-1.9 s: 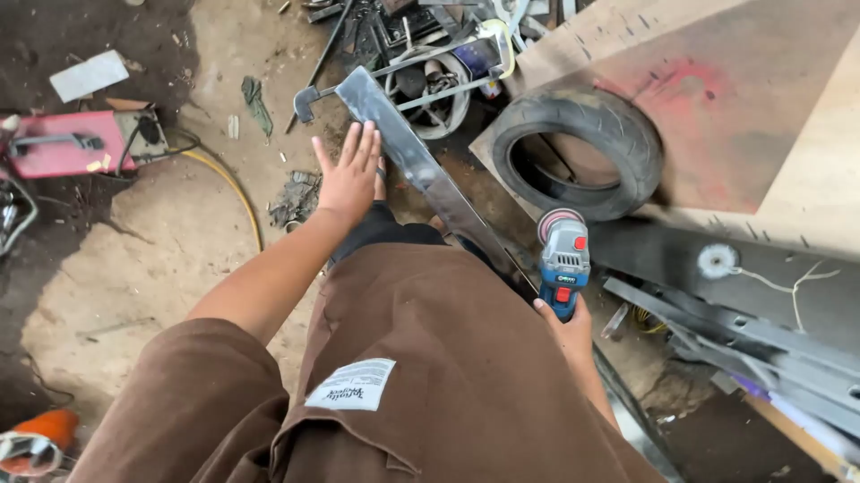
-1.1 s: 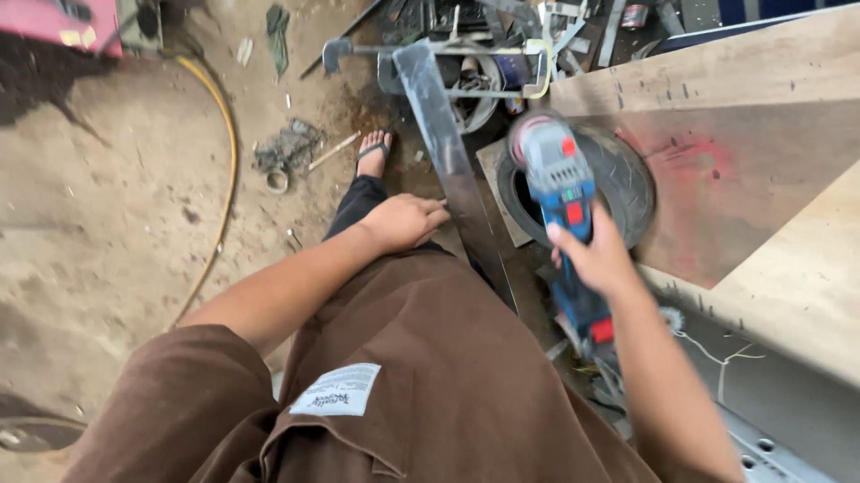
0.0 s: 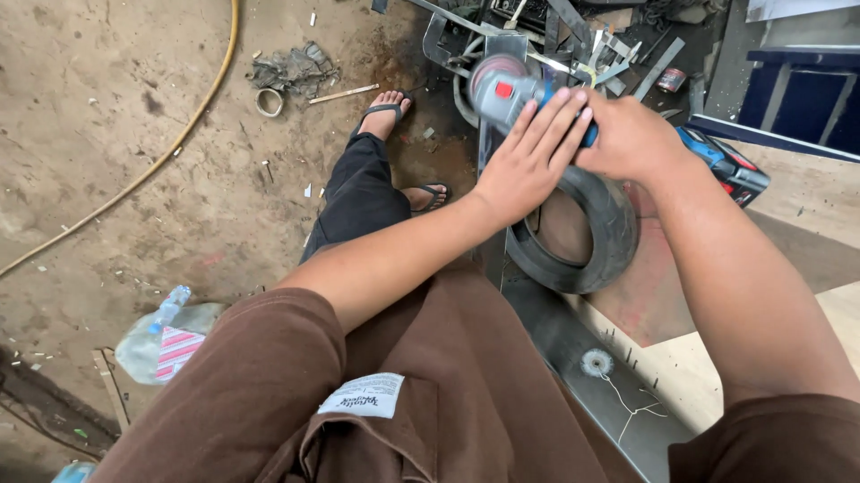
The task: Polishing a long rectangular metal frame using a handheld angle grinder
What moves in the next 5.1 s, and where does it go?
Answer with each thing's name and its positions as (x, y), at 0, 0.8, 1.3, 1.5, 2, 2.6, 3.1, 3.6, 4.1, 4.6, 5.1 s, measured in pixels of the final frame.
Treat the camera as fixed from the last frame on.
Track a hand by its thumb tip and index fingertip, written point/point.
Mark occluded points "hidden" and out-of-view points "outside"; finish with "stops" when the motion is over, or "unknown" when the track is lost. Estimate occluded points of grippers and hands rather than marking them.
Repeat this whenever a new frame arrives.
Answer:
blue cordless angle grinder: (591, 123) (582, 99) (584, 143) (576, 124) (577, 163) (575, 205) (570, 163) (570, 160) (582, 194) (586, 136) (594, 227)
left hand: (565, 144)/(588, 110) (555, 147)/(588, 107) (550, 173)/(581, 142) (551, 167)/(581, 132) (544, 202)/(574, 174) (531, 239)/(561, 215) (543, 194)/(569, 169) (534, 197)/(567, 172) (543, 227)/(574, 206) (552, 168)/(584, 144) (549, 264)/(577, 246)
right hand: (584, 141)/(568, 101) (587, 117)/(575, 80) (579, 159)/(561, 118) (580, 145)/(563, 103) (574, 190)/(556, 141) (562, 231)/(546, 183) (561, 184)/(556, 132) (559, 182)/(548, 134) (572, 221)/(556, 169) (575, 155)/(571, 105) (577, 254)/(562, 206)

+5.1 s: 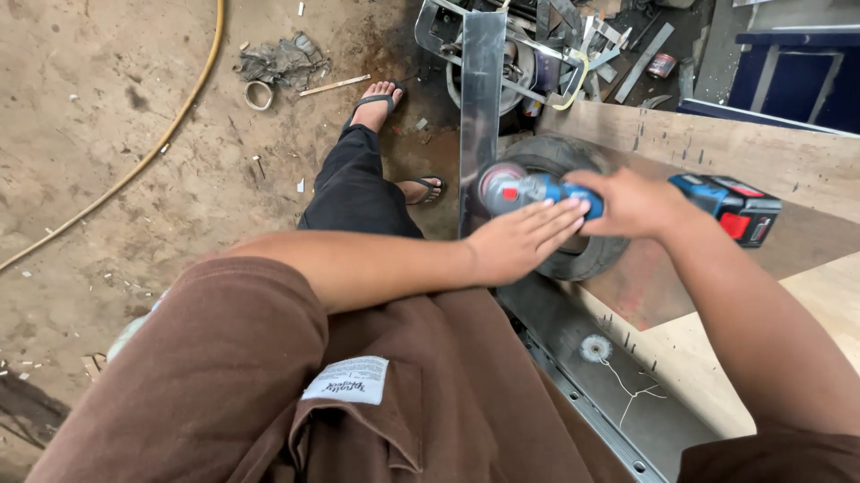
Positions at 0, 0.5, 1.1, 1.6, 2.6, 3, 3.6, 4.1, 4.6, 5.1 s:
blue cordless angle grinder: (597, 201) (599, 133) (603, 129) (581, 271) (570, 358) (575, 342) (556, 278) (571, 272) (530, 233) (542, 215)
long rectangular metal frame: (474, 217) (474, 217) (474, 217) (474, 217) (538, 333) (542, 308) (584, 322) (566, 312) (581, 284) (588, 277)
left hand: (553, 240)/(581, 220) (550, 181)/(593, 150) (538, 257)/(553, 225) (500, 298)/(488, 298) (515, 132)/(494, 109) (537, 139)/(503, 106) (551, 120)/(519, 106) (561, 48)/(547, 1) (573, 42)/(554, 10) (579, 40)/(554, 14)
right hand: (580, 230)/(563, 183) (588, 152)/(582, 111) (569, 151)/(594, 98) (570, 264)/(568, 271) (564, 354)/(559, 353) (549, 328)/(562, 335) (555, 261)/(557, 275) (568, 250)/(572, 268) (532, 216)/(536, 241) (543, 189)/(552, 227)

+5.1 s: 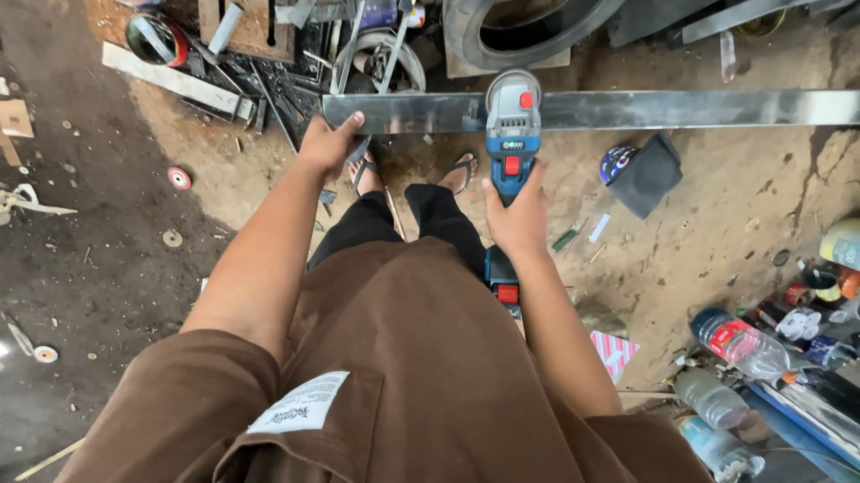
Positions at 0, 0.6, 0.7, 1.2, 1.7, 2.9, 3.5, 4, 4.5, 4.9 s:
blue cordless angle grinder: (511, 177) (505, 176) (517, 172) (499, 172) (480, 173) (431, 170) (421, 164) (427, 167) (393, 164) (538, 171)
long rectangular metal frame: (598, 110) (589, 110) (587, 110) (583, 108) (579, 111) (573, 110) (566, 103) (565, 100) (575, 105) (596, 97)
left hand: (358, 109)/(338, 116) (358, 109)/(338, 115) (359, 109)/(339, 116) (359, 108)/(340, 115) (359, 109)/(340, 116) (343, 100)/(350, 112) (319, 97)/(346, 102) (315, 91)/(350, 94) (290, 88)/(353, 92) (311, 76)/(337, 95)
right hand: (485, 181)/(527, 159) (479, 181)/(525, 158) (493, 178)/(537, 159) (474, 178)/(521, 156) (458, 182)/(501, 154) (416, 182)/(451, 149) (406, 176)/(437, 143) (412, 180)/(453, 143) (381, 180)/(415, 134) (513, 175)/(558, 159)

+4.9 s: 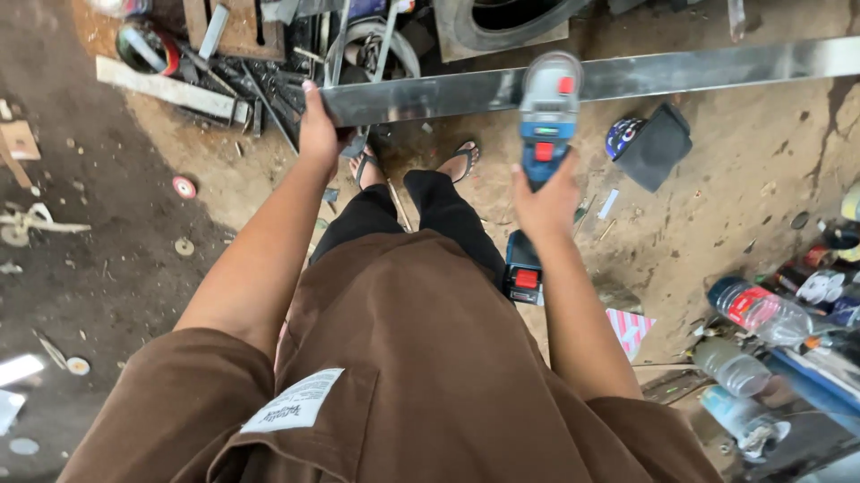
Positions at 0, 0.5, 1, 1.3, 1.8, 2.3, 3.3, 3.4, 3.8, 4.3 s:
blue cordless angle grinder: (542, 161) (684, 211) (756, 205) (727, 205) (663, 189) (644, 192) (662, 184) (651, 183) (631, 183) (615, 181)
long rectangular metal frame: (598, 79) (653, 72) (672, 73) (720, 82) (743, 82) (753, 82) (766, 83) (760, 82) (749, 78) (731, 73)
left hand: (305, 84)/(333, 99) (329, 78)/(325, 105) (257, 79)/(212, 106) (480, 89)/(462, 21) (520, 138)/(530, 89) (541, 135)/(550, 85) (546, 141)/(549, 89) (543, 141)/(547, 89) (538, 137)/(546, 85) (530, 132)/(541, 80)
right hand: (516, 168)/(561, 147) (680, 184)/(674, 200) (748, 195)/(743, 201) (704, 194)/(712, 204) (646, 185)/(672, 180) (629, 189)/(656, 185) (645, 174)/(684, 169) (637, 176)/(677, 166) (613, 178)/(657, 166) (597, 180)/(642, 162)

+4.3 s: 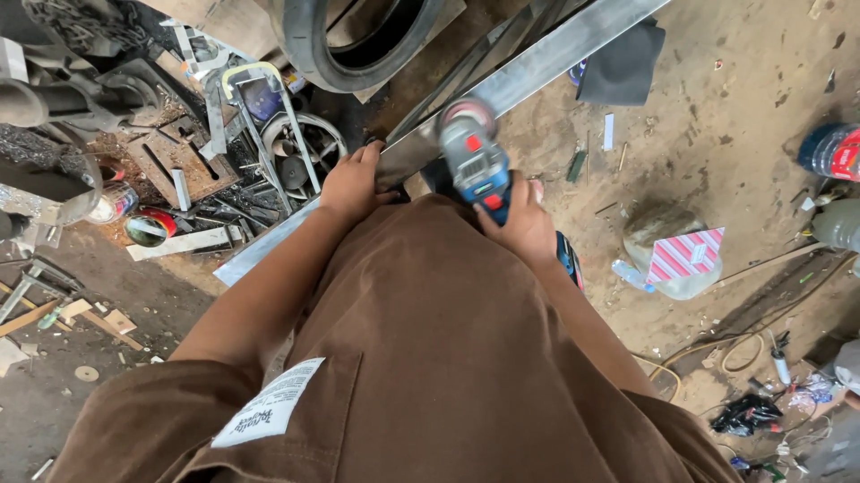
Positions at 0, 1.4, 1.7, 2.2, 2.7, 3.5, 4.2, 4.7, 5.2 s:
blue cordless angle grinder: (494, 204) (523, 195) (493, 219) (508, 209) (519, 196) (567, 175) (564, 154) (583, 136) (603, 117)
long rectangular metal frame: (508, 86) (475, 95) (474, 100) (468, 99) (467, 101) (475, 91) (492, 88) (523, 69) (537, 67)
right hand: (474, 213)/(515, 171) (497, 201)/(543, 164) (471, 230)/(506, 182) (487, 215)/(527, 174) (497, 202)/(543, 167) (552, 161)/(556, 174) (536, 159)/(557, 151) (581, 121)/(582, 142) (600, 98)/(602, 115)

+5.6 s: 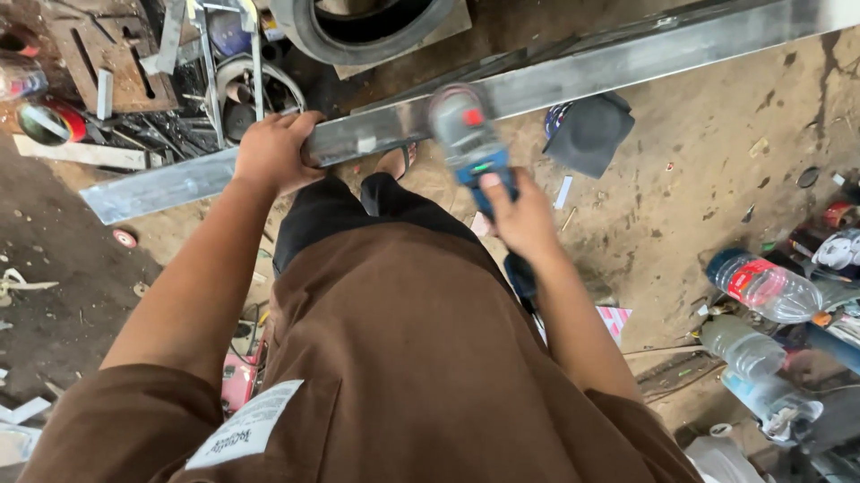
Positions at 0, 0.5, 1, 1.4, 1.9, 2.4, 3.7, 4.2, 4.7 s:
blue cordless angle grinder: (492, 190) (553, 171) (540, 170) (588, 162) (570, 163) (505, 175) (594, 148) (468, 183) (592, 157)
long rectangular metal frame: (497, 97) (482, 98) (485, 101) (487, 99) (487, 94) (460, 102) (484, 97) stops
right hand: (488, 176)/(498, 181) (507, 172)/(546, 172) (508, 186)/(545, 158) (552, 160)/(615, 144) (542, 168)/(592, 151) (484, 185)/(523, 159) (569, 155)/(619, 138) (461, 198)/(490, 157) (566, 162)/(614, 148)

